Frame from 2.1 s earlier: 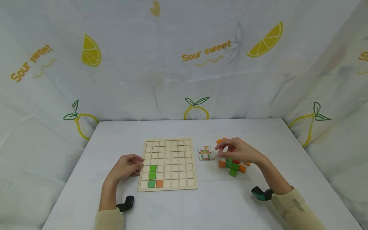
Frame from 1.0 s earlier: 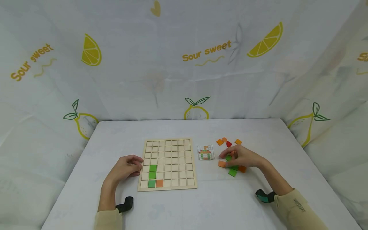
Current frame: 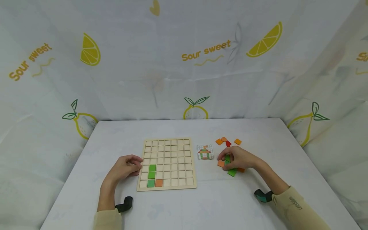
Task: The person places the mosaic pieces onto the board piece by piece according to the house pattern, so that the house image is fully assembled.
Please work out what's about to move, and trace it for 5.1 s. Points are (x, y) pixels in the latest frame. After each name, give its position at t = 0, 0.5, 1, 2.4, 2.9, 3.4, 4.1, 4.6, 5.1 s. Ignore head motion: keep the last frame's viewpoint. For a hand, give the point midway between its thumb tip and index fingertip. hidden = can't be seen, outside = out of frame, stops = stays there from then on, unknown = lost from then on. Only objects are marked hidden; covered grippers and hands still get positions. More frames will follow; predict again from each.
light orange square tile: (221, 164) (218, 162) (207, 161) (169, 178) (167, 181) stops
right hand: (226, 166) (222, 164) (212, 163) (173, 181) (171, 184) (170, 184) (174, 183) (191, 165) (215, 152)

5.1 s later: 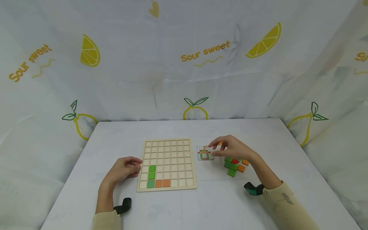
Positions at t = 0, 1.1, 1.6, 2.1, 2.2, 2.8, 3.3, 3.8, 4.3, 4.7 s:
green square tile: (228, 160) (227, 158) (227, 158) (226, 156) (226, 156) (227, 157) (222, 154) (208, 154) (193, 154) (179, 161)
right hand: (215, 152) (233, 158) (231, 159) (230, 158) (230, 158) (231, 159) (227, 157) (212, 156) (196, 157) (183, 164)

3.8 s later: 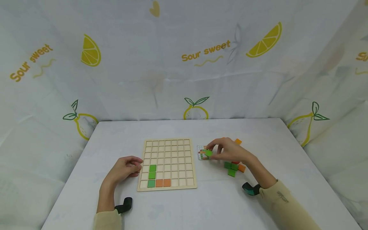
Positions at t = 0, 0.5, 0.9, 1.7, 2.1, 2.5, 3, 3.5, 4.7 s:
green square tile: (208, 153) (193, 154) (180, 161) (175, 166) stops
right hand: (213, 155) (197, 156) (184, 164) (179, 169) (179, 169) (182, 167) (196, 156) (215, 154) (230, 165)

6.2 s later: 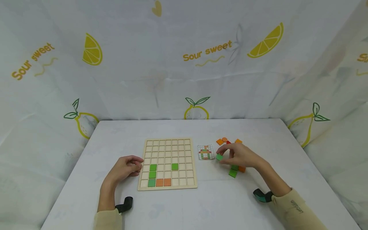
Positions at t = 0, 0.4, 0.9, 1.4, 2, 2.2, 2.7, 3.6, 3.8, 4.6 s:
mint green square tile: (219, 158) (210, 158) (192, 162) (179, 168) (175, 173) stops
right hand: (223, 160) (214, 160) (196, 164) (183, 171) (178, 177) (178, 176) (188, 170) (238, 158) (243, 159) (245, 159)

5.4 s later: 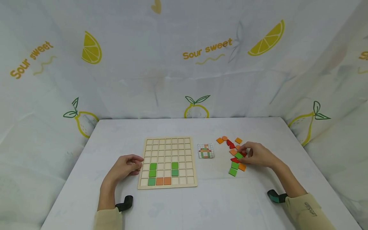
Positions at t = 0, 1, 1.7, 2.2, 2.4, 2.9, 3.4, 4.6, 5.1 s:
green square tile: (239, 156) (218, 149) (190, 162) (178, 173) (176, 177) (175, 180) stops
right hand: (244, 158) (223, 152) (194, 164) (182, 176) (180, 180) (179, 183) (180, 182) (216, 147) (225, 142)

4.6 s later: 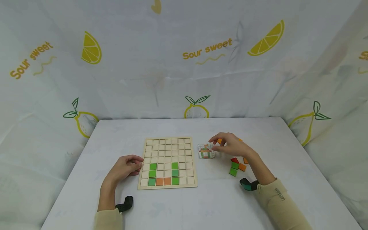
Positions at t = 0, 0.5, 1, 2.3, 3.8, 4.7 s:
bright orange square tile: (220, 141) (220, 141) (220, 140) (208, 138) (160, 155) (154, 160)
right hand: (216, 147) (225, 143) (224, 142) (213, 141) (163, 157) (158, 161)

